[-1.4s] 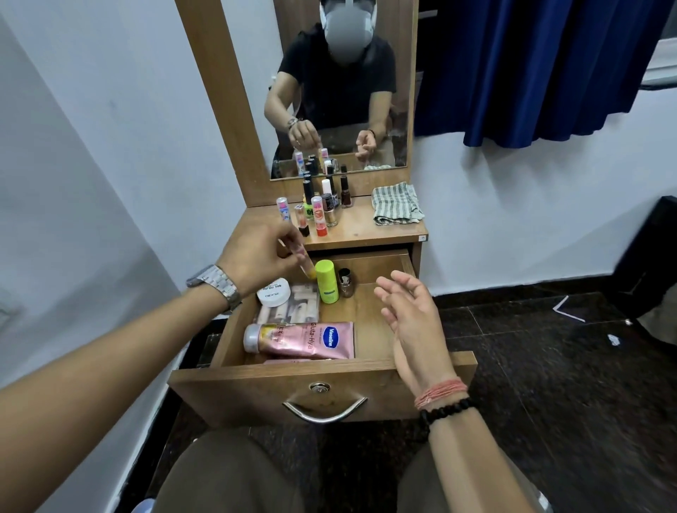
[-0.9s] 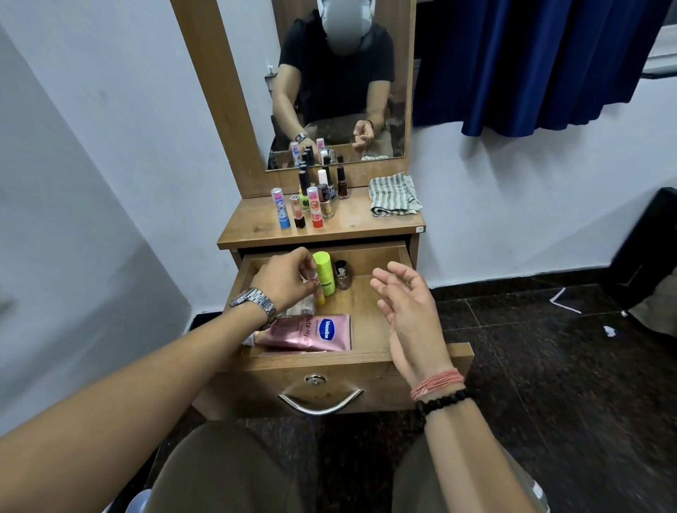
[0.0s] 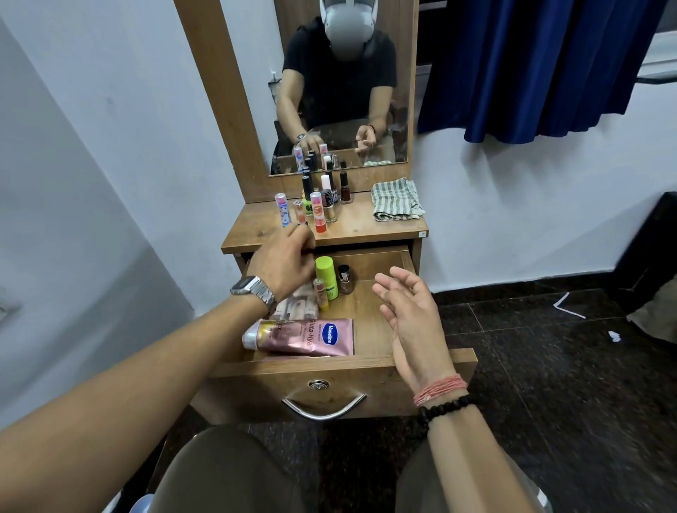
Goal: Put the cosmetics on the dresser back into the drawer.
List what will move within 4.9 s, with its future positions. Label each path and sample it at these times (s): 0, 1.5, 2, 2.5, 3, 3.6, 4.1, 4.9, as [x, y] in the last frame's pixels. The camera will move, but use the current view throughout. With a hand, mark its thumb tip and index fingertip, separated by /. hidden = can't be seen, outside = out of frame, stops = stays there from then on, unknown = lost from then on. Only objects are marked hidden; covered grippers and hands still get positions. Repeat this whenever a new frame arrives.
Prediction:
red lip balm with pink cap: [318, 213] [336, 291] stops
blue lip balm with pink cap: [284, 210] [284, 210] [284, 210] [281, 215] [279, 219] [325, 299] [322, 306] [327, 301]
left hand: [310, 255]/[312, 246] [334, 278]/[345, 271] [335, 281]/[343, 272] [295, 203]/[302, 187] [274, 205]/[276, 202] [325, 291]/[330, 286] [319, 289]/[333, 282] [300, 189]/[310, 177]

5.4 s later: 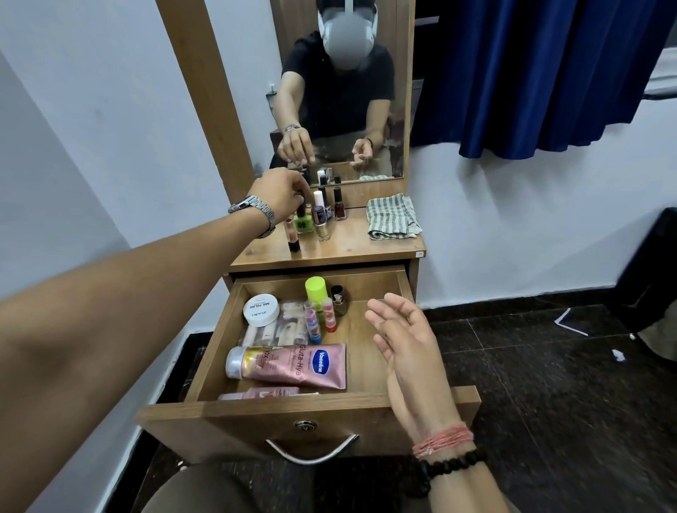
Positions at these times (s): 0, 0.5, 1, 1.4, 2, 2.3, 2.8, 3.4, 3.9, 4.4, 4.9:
green nail polish bottle: [304, 219] [302, 219] [298, 212] [365, 294] [366, 301] stops
mustard yellow nail polish bottle: hidden hidden hidden [303, 212] [303, 212] [303, 212] [303, 212] [304, 210] [276, 197] [374, 272] [385, 303]
left hand: [298, 192]/[308, 187] [292, 200]/[296, 196] [292, 188]/[295, 181] [366, 272]/[369, 264] [368, 284]/[372, 277] [361, 282]/[365, 276] [368, 260]/[367, 259] [297, 191]/[307, 183] [270, 175]/[274, 171] [376, 241]/[378, 232] [389, 285]/[391, 277]
right hand: [377, 315]/[382, 295] [378, 316]/[383, 295] [421, 313]/[427, 296] [426, 310]/[425, 295] [419, 313]/[422, 296] stops

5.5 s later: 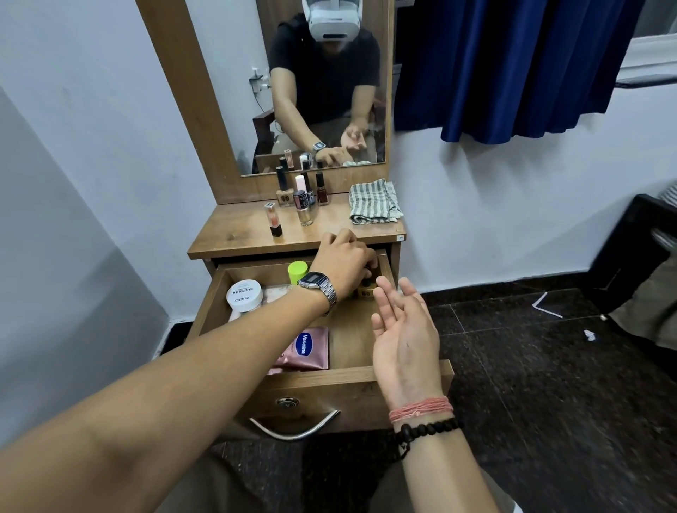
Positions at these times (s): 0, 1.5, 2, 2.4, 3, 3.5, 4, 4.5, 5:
beige nail polish bottle: [285, 191] [273, 194] [241, 144] [309, 243] [331, 299] stops
clear bottle with black cap: [305, 213] [305, 213] [305, 213] [305, 213] [305, 213] [305, 213] [305, 213] [305, 213] [325, 209]
left hand: [372, 268]/[375, 259] [320, 320]/[325, 309] [318, 323]/[324, 316] [319, 325]/[322, 322] [316, 323]/[320, 317] [316, 324]/[321, 318] [315, 327]/[321, 323] [316, 325]/[322, 320] [306, 308]/[316, 303]
right hand: [395, 295]/[396, 277] [278, 176]/[271, 172] [256, 113]/[252, 106] [321, 218]/[316, 216] [341, 281]/[332, 281] [338, 283]/[329, 279] [314, 242]/[318, 230] [306, 183]/[291, 171] [323, 207]/[318, 202]

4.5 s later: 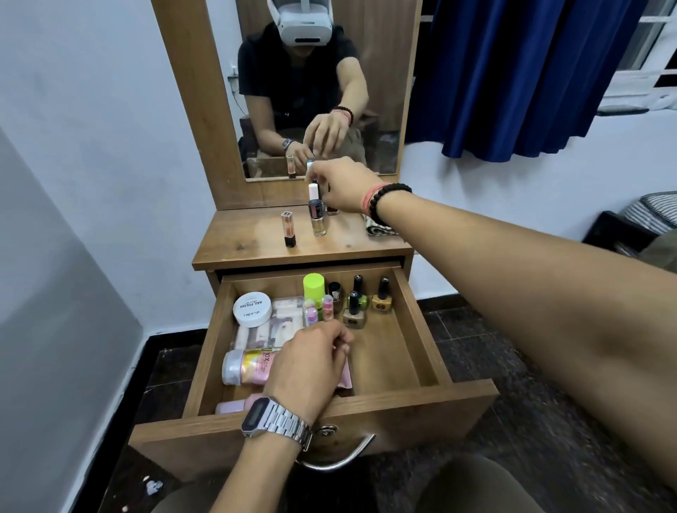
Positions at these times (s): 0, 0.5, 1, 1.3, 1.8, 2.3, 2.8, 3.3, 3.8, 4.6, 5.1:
clear bottle with black cap: [318, 222] [348, 220] [384, 318] [384, 322] [394, 329] [397, 365] [391, 345] [385, 325] stops
peach lipstick with black base: [289, 230] [289, 230] [289, 230] [290, 227] [365, 335] stops
dark nail polish with white cap: [314, 197] [314, 197] [314, 197] [314, 197] [314, 197] [314, 197] [314, 197] [314, 197] [314, 197] [318, 205] [365, 338]
dark red nail polish with black cap: [331, 206] [331, 206] [331, 206] [331, 206] [331, 206] [331, 206] [331, 206] [331, 206] [331, 206] [344, 202] [398, 325]
left hand: [345, 342]/[351, 336] [337, 324]/[347, 319] [302, 227]/[282, 197] [300, 225]/[293, 210] [365, 340]/[375, 328] [360, 343]/[363, 331] [346, 342]/[356, 323] [342, 335]/[356, 310] [323, 250]/[330, 234] [321, 190]/[312, 184] [365, 330]/[362, 320]
right hand: [326, 192]/[309, 179] [346, 217]/[341, 212] [387, 311]/[380, 301] [387, 316]/[376, 306] [391, 270]/[397, 263] [374, 362]/[382, 335] [382, 315]/[380, 304] [386, 318]/[384, 306] [383, 249]/[373, 227] [352, 189]/[345, 186] [400, 312]/[390, 311]

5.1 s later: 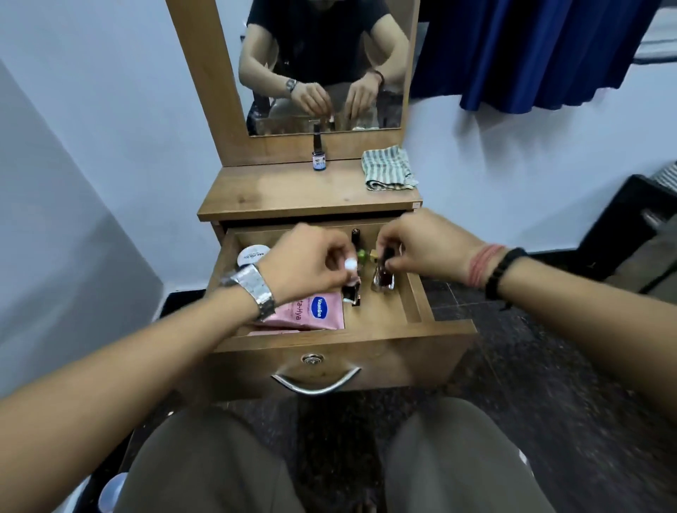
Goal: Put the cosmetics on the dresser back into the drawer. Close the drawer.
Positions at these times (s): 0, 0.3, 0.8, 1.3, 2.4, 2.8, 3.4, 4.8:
dark nail polish with white cap: [351, 281] [362, 303] [358, 306] [362, 308] [362, 308] [362, 308] [362, 308] hidden
dark red nail polish with black cap: [386, 272] [383, 298] [381, 299] [381, 298] hidden hidden hidden hidden
dark nail polish with blue-white label: [318, 154] [318, 154] [318, 154] [318, 154] [391, 288] [385, 307] [387, 309] hidden
wooden drawer with metal handle: [313, 363] [313, 363] [313, 363] [313, 363] [313, 363] [313, 363] [313, 363] [314, 260]
left hand: [353, 275]/[351, 266] [361, 294]/[358, 286] [352, 292]/[357, 283] [328, 185]/[336, 174] [385, 274]/[392, 262] [382, 305]/[397, 295] [371, 301]/[380, 283] [269, 247]/[272, 204]
right hand: [390, 261]/[380, 259] [386, 285]/[374, 281] [391, 271]/[366, 267] [390, 264]/[373, 252] [424, 241]/[410, 235] [430, 283]/[413, 288] [408, 336]/[388, 325] [383, 232]/[371, 192]

